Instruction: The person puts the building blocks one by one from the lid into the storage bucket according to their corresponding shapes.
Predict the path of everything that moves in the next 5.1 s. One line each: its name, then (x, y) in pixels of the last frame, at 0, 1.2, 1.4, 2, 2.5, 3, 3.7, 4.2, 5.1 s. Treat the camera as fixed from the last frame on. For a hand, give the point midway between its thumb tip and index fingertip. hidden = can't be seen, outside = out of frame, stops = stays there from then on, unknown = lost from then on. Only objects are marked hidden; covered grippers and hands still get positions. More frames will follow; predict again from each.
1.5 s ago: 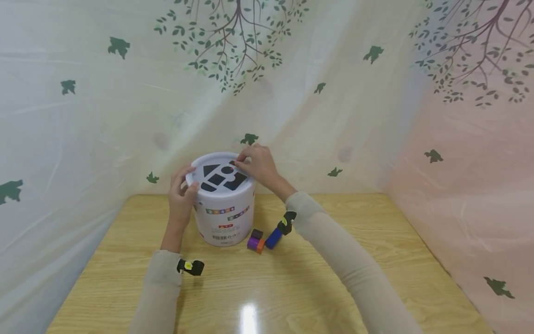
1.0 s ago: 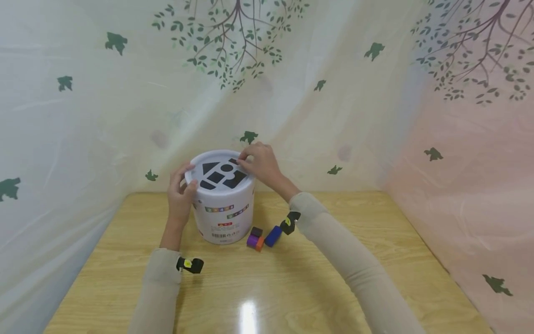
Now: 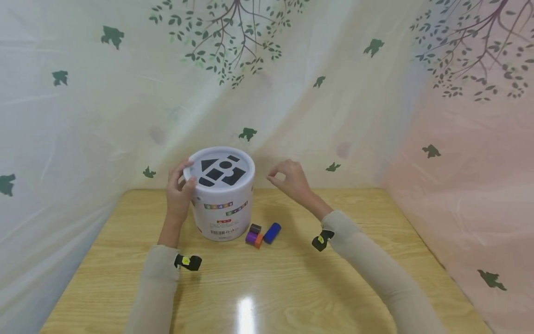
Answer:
blue cylinder block: (272, 233) (271, 233) (271, 233) (271, 234) (272, 234) (273, 224) (268, 197) (262, 172) (241, 154)
right hand: (269, 177) (273, 232) (273, 234) (271, 235) (273, 235) (272, 227) (269, 199) (262, 174) (241, 153)

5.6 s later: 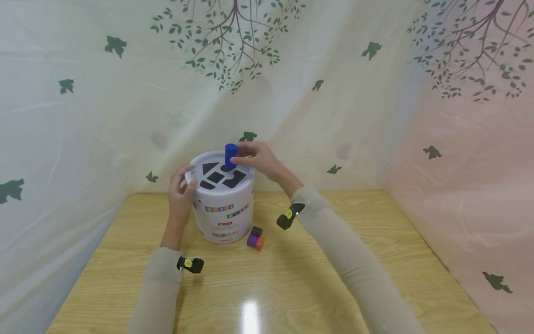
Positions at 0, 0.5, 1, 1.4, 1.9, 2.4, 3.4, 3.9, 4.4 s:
right hand: (232, 155) (229, 156) (228, 158) (228, 160) (229, 161) (229, 160) (260, 167) (262, 198) (259, 218)

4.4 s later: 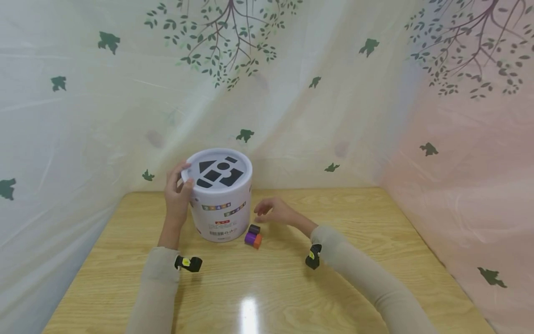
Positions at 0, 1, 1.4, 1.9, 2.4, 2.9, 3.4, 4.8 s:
dark brown cylinder block: (255, 229) (253, 226) (253, 223) (253, 220) (255, 221) (258, 219) (259, 198) (228, 159)
right hand: (256, 216) (255, 225) (254, 224) (253, 223) (254, 224) (258, 222) (259, 199) (229, 160)

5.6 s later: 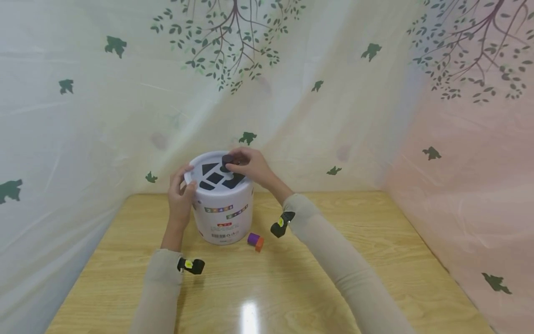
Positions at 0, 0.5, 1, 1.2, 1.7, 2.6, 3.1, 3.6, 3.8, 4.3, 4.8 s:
right hand: (228, 161) (228, 163) (228, 164) (228, 164) (228, 163) (234, 166) (256, 168) (257, 200) (255, 217) (254, 233) (254, 234)

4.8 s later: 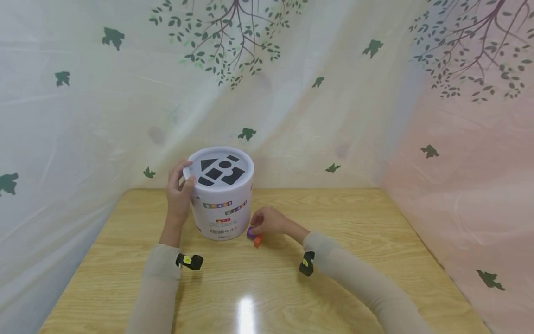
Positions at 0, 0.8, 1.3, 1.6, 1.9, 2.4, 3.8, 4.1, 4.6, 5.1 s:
purple cylinder block: (252, 233) (257, 225) (257, 224) (258, 223) (257, 222) (259, 216) (256, 165) (245, 162) (235, 156) (229, 156)
right hand: (252, 230) (255, 227) (255, 227) (255, 226) (256, 225) (258, 218) (255, 166) (244, 162) (234, 156) (228, 157)

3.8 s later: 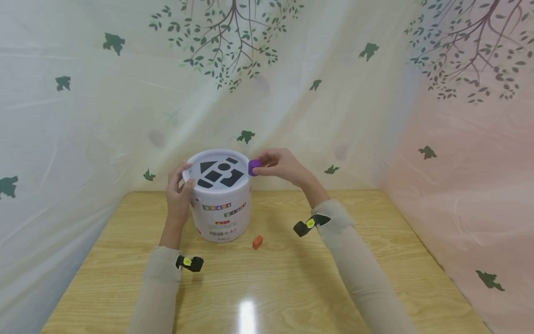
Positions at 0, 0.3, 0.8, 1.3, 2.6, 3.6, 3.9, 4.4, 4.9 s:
purple cylinder block: (255, 167) (243, 164) (234, 158) (228, 159) (226, 160) (226, 161) (225, 162) hidden hidden
right hand: (254, 168) (243, 164) (233, 158) (227, 160) stops

